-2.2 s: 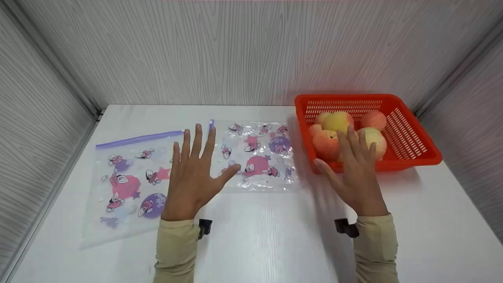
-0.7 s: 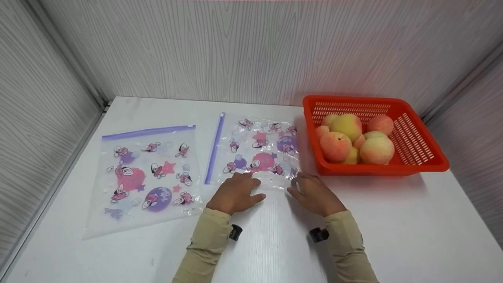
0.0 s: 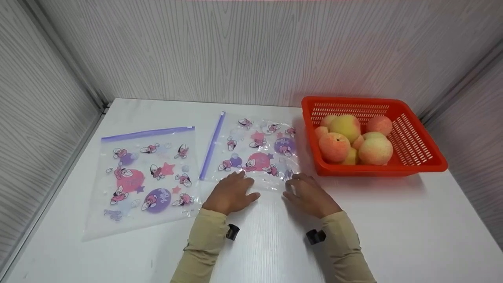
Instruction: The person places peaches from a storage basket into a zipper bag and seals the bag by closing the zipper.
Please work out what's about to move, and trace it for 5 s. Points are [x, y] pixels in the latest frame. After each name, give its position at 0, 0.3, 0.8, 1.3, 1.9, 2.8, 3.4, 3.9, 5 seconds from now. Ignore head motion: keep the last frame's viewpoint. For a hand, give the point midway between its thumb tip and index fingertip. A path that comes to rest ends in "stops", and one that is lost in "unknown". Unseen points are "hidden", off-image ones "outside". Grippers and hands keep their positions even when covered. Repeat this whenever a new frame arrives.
clear cartoon-print zipper bag with purple zipper: [253, 153] [251, 152] [247, 152] [241, 153] [240, 156] [236, 162] stops
right hand: [281, 189] [279, 187] [271, 187] [263, 188] [272, 184] [273, 182] [276, 189] [267, 194] [264, 191]

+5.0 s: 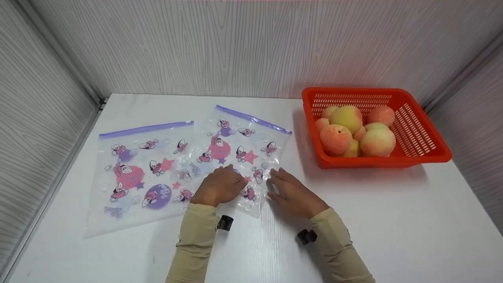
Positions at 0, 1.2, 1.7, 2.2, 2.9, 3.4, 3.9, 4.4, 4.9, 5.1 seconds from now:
clear cartoon-print zipper bag with purple zipper: [234, 159] [237, 160] [235, 158] [229, 162] [225, 164] [225, 164] [224, 164] [224, 165] [227, 165] [230, 166]
left hand: [243, 178] [247, 178] [250, 175] [251, 177] [253, 179] [270, 176] [268, 175] [269, 172] [268, 160] [266, 155]
right hand: [264, 185] [267, 182] [267, 186] [259, 193] [259, 194] [285, 158] [284, 158] [281, 158] [280, 156] [279, 154]

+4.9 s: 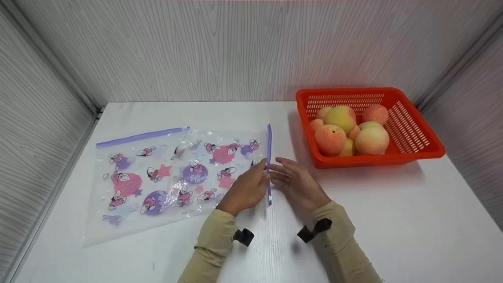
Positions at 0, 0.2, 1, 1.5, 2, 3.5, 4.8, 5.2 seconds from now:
clear cartoon-print zipper bag with purple zipper: [224, 169] [227, 169] [233, 171] [235, 173] [234, 176] [240, 165] [250, 167] [253, 169]
left hand: [265, 162] [262, 158] [265, 154] [264, 153] [264, 157] [215, 156] [238, 155] [242, 156]
right hand: [276, 158] [275, 156] [271, 156] [270, 157] [265, 161] [289, 162] stops

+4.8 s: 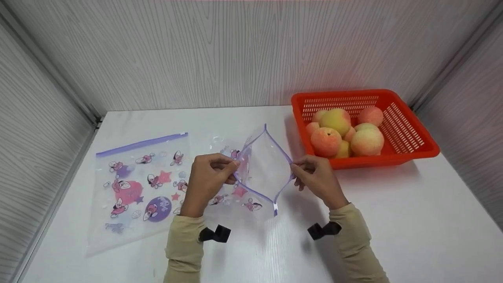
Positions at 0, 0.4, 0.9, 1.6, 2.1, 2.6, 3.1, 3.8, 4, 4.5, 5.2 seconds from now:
clear cartoon-print zipper bag with purple zipper: [248, 171] [251, 173] [251, 174] [249, 174] [246, 174] [244, 175] [242, 175] [240, 173] stops
large pale yellow peach: [367, 141] [367, 141] [367, 141] [367, 141] [367, 141] [366, 138] [379, 131] [296, 135] [282, 142] [270, 149] [268, 155]
left hand: [235, 160] [240, 161] [246, 159] [248, 159] [244, 156] stops
right hand: [287, 163] [286, 163] [284, 164] [290, 159] [361, 121] [359, 134] [371, 123] [302, 132] [287, 139] [273, 147] [271, 152]

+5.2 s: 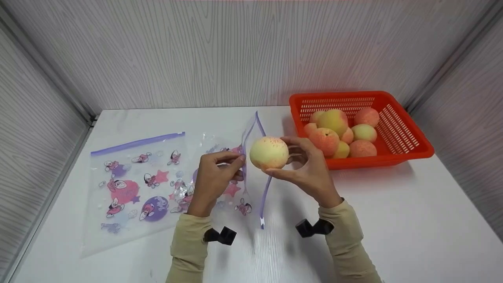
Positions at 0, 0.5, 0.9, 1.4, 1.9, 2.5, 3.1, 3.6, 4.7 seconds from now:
large pale yellow peach: [269, 154] [269, 158] [268, 160] [229, 194] stops
orange-red peach: [324, 141] [324, 141] [324, 141] [324, 141] [324, 141] [324, 141] [324, 141] [324, 142] [306, 137]
right hand: [271, 152] [269, 155] [268, 156] [274, 147] [283, 143] [330, 122] [324, 132] [320, 136] [307, 133]

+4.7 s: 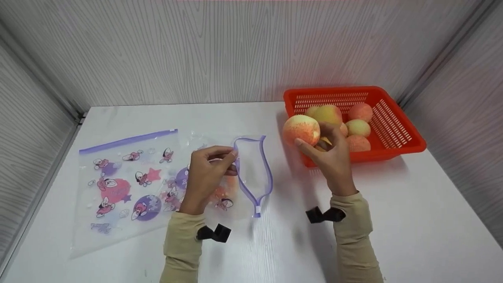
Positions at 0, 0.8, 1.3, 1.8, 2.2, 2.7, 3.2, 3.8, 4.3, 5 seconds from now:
clear cartoon-print zipper bag with purple zipper: [232, 175] [232, 175] [232, 175] [231, 175] [228, 175] [229, 175] [229, 174] [228, 173] [235, 171] [241, 165]
large pale yellow peach: [224, 189] [224, 189] [224, 189] [224, 189] [224, 189] [224, 189] [224, 189] [224, 189] [223, 189] [233, 177]
orange-red peach: [301, 131] [279, 147] [271, 155] [260, 160] [247, 178] [247, 178] [247, 178] [247, 178] [245, 173] [250, 161]
left hand: [234, 148] [234, 148] [234, 149] [235, 149] [236, 149] [235, 149] [235, 148] [233, 146] [231, 145] [222, 141]
right hand: [302, 128] [279, 144] [270, 152] [266, 153] [274, 146] [282, 145] [268, 172] [266, 176] [269, 162] [276, 147]

